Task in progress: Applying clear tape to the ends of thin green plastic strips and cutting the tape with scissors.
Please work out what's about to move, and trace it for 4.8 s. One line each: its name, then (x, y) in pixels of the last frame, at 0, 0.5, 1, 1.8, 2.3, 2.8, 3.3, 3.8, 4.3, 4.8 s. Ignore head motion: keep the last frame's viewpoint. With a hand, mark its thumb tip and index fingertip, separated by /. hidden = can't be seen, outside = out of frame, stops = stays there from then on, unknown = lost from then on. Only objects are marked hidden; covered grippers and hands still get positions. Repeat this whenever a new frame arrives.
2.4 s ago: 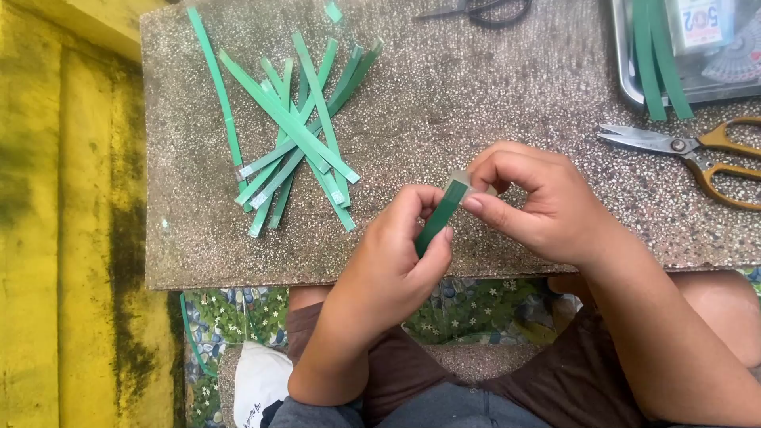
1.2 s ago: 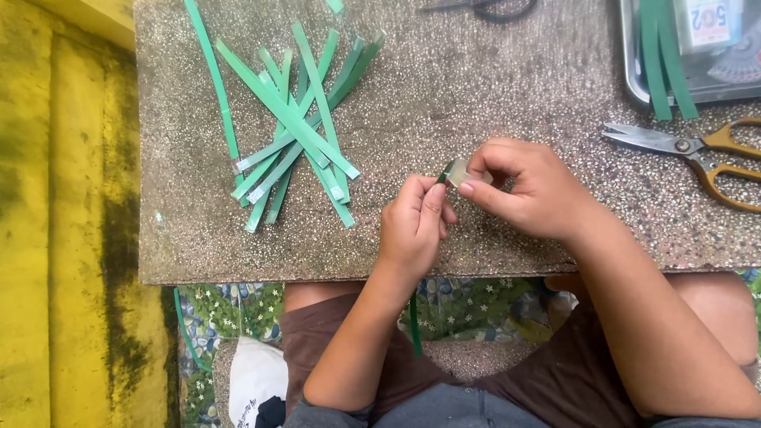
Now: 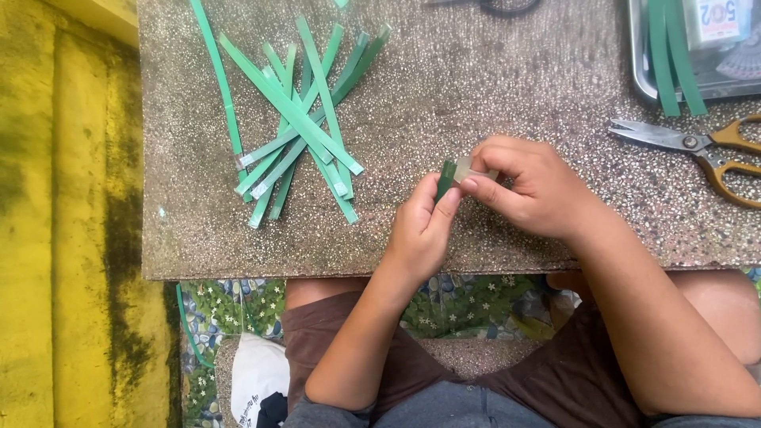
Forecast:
dark green plastic strip: (446, 180) (444, 172) (448, 176) (422, 277) (453, 179) (422, 274) (426, 266) (426, 282) stops
left hand: (452, 191)/(464, 190) (439, 184)/(464, 198) (450, 191)/(447, 179) (442, 183)/(459, 196) (450, 189)/(464, 213) (437, 181)/(460, 195) (442, 185)/(465, 201) (431, 189)/(454, 198) (437, 189)/(459, 193) (436, 189)/(458, 205)

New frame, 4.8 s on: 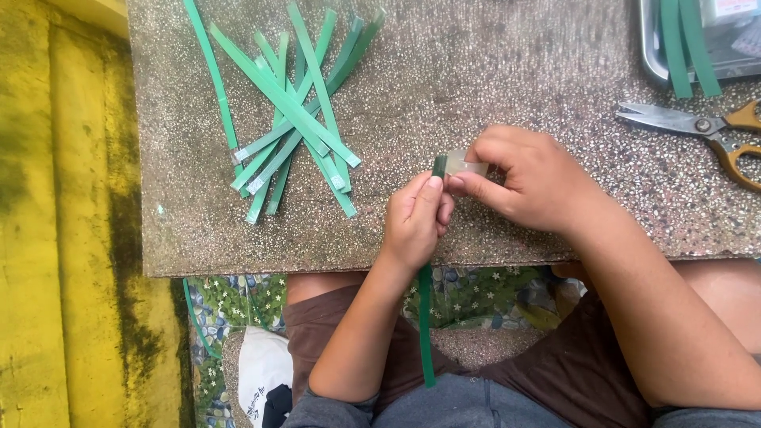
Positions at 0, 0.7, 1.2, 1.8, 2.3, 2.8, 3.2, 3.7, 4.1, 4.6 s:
dark green plastic strip: (426, 276) (415, 278) (452, 148) (462, 168) (314, 231) (457, 174) (456, 172) (455, 154) (445, 152) (413, 249)
roll of clear tape: (465, 164) (463, 162) (480, 156) (501, 182) (489, 192) (490, 191) (489, 194) (491, 189) (487, 188) (489, 153)
yellow-handled scissors: (709, 126) (709, 126) (709, 126) (700, 126) (678, 129) (577, 173) (552, 174) (642, 129) (668, 129) (668, 129)
left hand: (435, 180)/(458, 197) (438, 173)/(454, 180) (448, 156)/(448, 152) (491, 185)/(480, 171) (490, 202)/(478, 183) (488, 206)/(480, 177) (489, 208)/(482, 183) (484, 203)/(478, 181) (483, 200)/(472, 177) (420, 180)/(428, 148)
right hand: (458, 174)/(475, 183) (468, 162)/(474, 175) (483, 171)/(476, 150) (712, 146)/(728, 119) (713, 151)/(730, 117) (618, 202)/(615, 162) (591, 197)/(589, 169) (665, 156)/(687, 124) (593, 144)/(593, 124) (495, 160)/(485, 143)

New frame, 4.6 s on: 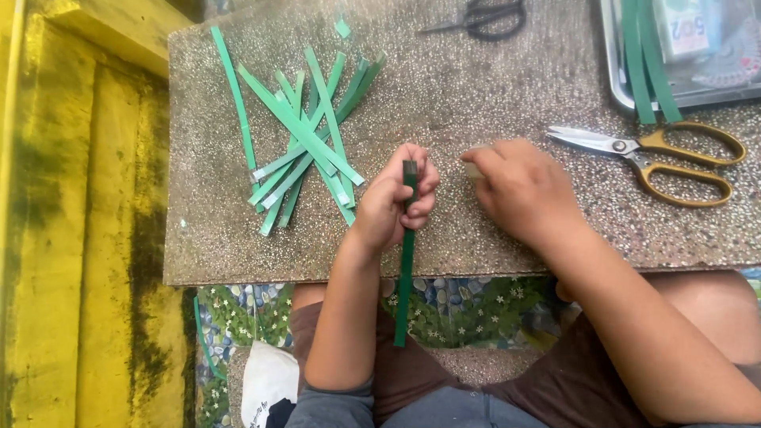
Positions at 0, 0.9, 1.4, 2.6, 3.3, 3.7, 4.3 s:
dark green plastic strip: (407, 252) (495, 231) (447, 176) (450, 183) (416, 210) (422, 210) (399, 164)
roll of clear tape: (474, 169) (475, 136) (475, 136) (475, 136) (475, 136) (481, 142) (452, 174)
left hand: (413, 190)/(421, 164) (427, 162)/(423, 166) (424, 161)/(433, 151) (400, 166)/(430, 167) (398, 152)/(411, 154) (416, 165)/(430, 141) (379, 143)/(393, 122)
right hand: (483, 177)/(473, 162) (460, 167)/(442, 193) (461, 178)/(454, 196) (458, 186)/(455, 202) (492, 164)/(495, 139) (496, 164)/(497, 150) (444, 216)/(461, 179)

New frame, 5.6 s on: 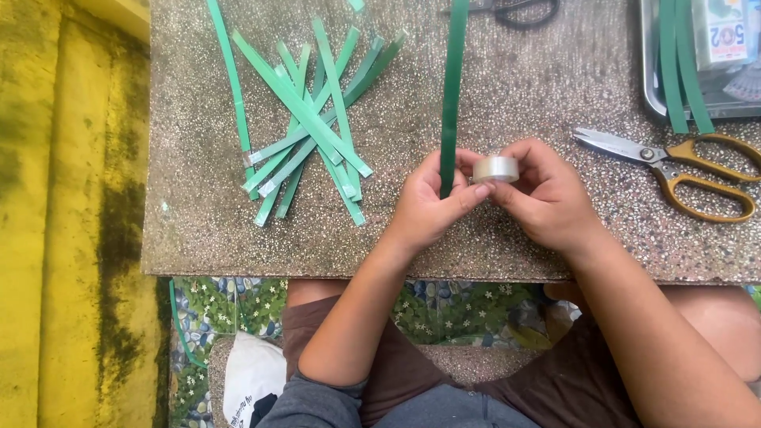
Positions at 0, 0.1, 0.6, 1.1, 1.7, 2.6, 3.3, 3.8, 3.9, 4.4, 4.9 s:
left hand: (488, 190)/(478, 153) (490, 185)/(480, 154) (479, 174)/(470, 151) (474, 167)/(473, 151) (474, 168)/(474, 154) (473, 168)/(476, 154) (476, 165)/(476, 151) (475, 167)/(476, 152) (475, 167)/(476, 153) (469, 169)/(472, 157) (467, 172)/(463, 161)
right hand: (479, 187)/(491, 164) (477, 186)/(490, 168) (484, 176)/(489, 152) (479, 192)/(502, 164) (480, 193)/(504, 171) (481, 193)/(506, 178) (474, 195)/(498, 182) (475, 195)/(495, 182) (478, 194)/(495, 191) (480, 193)/(507, 168) (482, 181)/(506, 176)

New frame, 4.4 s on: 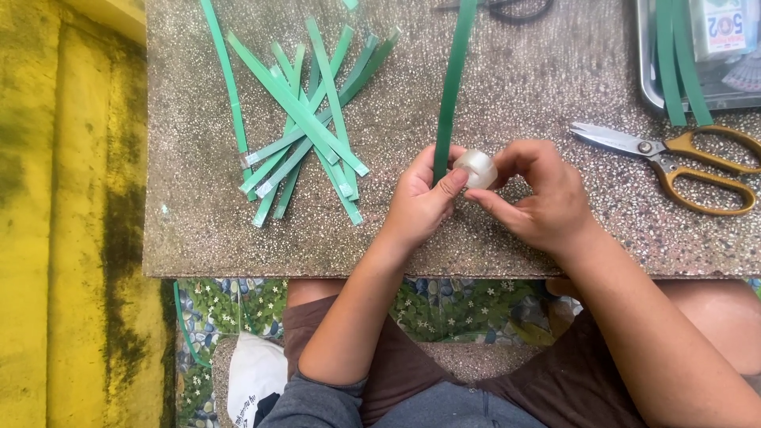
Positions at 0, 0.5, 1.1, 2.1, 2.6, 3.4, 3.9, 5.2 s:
dark green plastic strip: (452, 81) (430, 86) (461, 90) (467, 95) (471, 95) (461, 93) (480, 96) (473, 97)
roll of clear tape: (476, 170) (498, 166) (493, 173) stops
left hand: (464, 166)/(467, 154) (462, 169)/(457, 158) (473, 177)/(470, 173) (475, 179)/(472, 172) (473, 181)/(470, 182) (471, 181)/(466, 176) (469, 181)/(471, 185) (473, 175)/(470, 175)
right hand: (475, 190)/(501, 165) (477, 178)/(501, 172) (483, 183)/(501, 172) (485, 189)/(502, 173) (479, 193)/(496, 178) (478, 191)/(497, 176) (477, 193)/(495, 179) (482, 190)/(502, 176)

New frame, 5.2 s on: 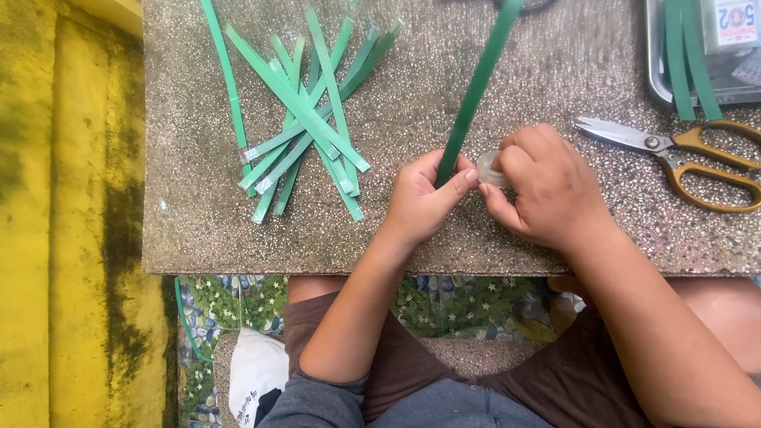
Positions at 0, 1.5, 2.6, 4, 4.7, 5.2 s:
dark green plastic strip: (476, 89) (437, 77) (455, 89) (462, 90) (456, 89) (456, 90)
roll of clear tape: (492, 169) (498, 158) (487, 184) (481, 188) stops
left hand: (476, 169)/(473, 169) (450, 162)/(451, 169) (450, 151)/(452, 138) (457, 154)/(458, 139) stops
right hand: (485, 184)/(505, 170) (495, 171)/(503, 163) (487, 185)/(491, 193) (478, 189)/(494, 199) stops

